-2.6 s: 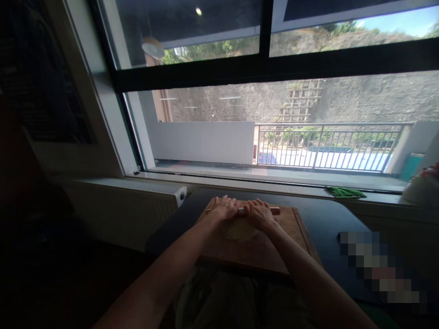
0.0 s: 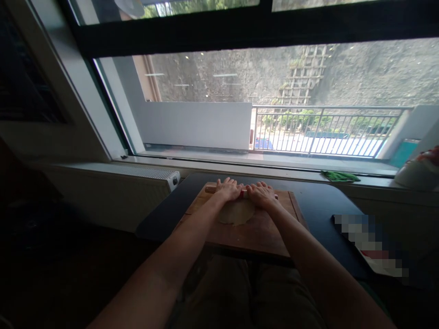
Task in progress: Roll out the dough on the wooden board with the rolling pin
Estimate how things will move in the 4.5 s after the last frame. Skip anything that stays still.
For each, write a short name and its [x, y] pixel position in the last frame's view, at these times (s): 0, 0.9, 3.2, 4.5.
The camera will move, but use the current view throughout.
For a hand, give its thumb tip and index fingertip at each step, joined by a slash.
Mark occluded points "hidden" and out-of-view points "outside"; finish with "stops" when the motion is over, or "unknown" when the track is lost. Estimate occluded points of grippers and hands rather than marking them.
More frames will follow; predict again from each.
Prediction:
left hand: [244, 187]/[239, 188] [236, 184]/[232, 182] [236, 186]/[232, 190] [233, 189]/[231, 193]

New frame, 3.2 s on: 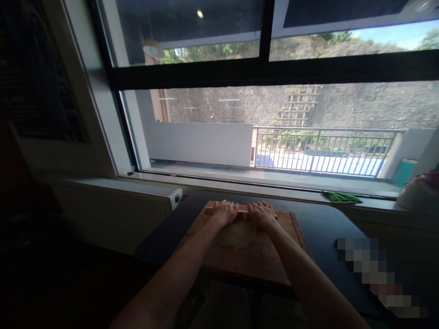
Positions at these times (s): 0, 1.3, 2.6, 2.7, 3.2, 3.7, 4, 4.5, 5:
left hand: [238, 206]/[234, 210] [236, 210]/[233, 214] [241, 208]/[236, 211] [240, 209]/[236, 210] [233, 213]/[234, 211] [235, 197]/[230, 197] [238, 208]/[232, 203] stops
right hand: [249, 213]/[252, 208] [247, 212]/[250, 211] [246, 210]/[248, 211] [247, 212]/[249, 209] [248, 213]/[250, 220] [244, 206]/[247, 208] [243, 214]/[246, 211] [244, 212]/[246, 213] [245, 209]/[248, 208]

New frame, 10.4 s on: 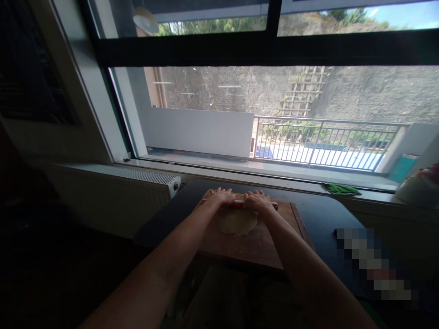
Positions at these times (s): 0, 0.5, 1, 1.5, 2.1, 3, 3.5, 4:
wooden rolling pin: [239, 203] [241, 213] [240, 207] [240, 205] [240, 213] [241, 203] [239, 207] [240, 210]
left hand: [237, 196]/[234, 191] [235, 206]/[233, 198] [236, 199]/[232, 194] [236, 196]/[233, 192] [235, 205]/[231, 198] unknown
right hand: [246, 195]/[248, 197] [248, 209]/[250, 203] [246, 200]/[248, 202] [246, 197]/[248, 199] [247, 210]/[250, 204] [244, 197]/[246, 198] [244, 204]/[246, 205] [248, 202]/[250, 202]

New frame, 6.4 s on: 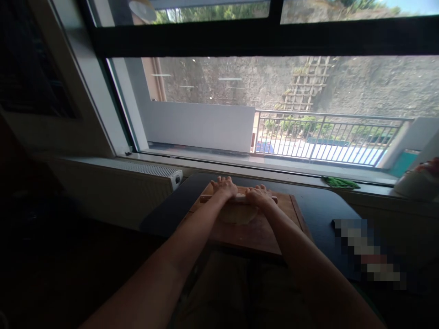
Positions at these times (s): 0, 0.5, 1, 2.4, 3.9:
wooden rolling pin: [239, 198] [238, 201] [239, 205] stops
left hand: [233, 185]/[230, 183] [235, 190]/[230, 184] [236, 194]/[233, 190] stops
right hand: [247, 192]/[248, 193] [247, 194]/[248, 196] [248, 198]/[249, 201] [250, 203]/[250, 201] [254, 199]/[254, 200]

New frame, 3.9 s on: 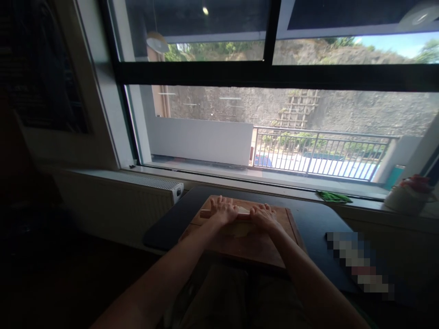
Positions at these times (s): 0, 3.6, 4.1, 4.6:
left hand: [237, 207]/[232, 202] [235, 203]/[231, 200] [234, 198]/[230, 195] [235, 205]/[231, 202]

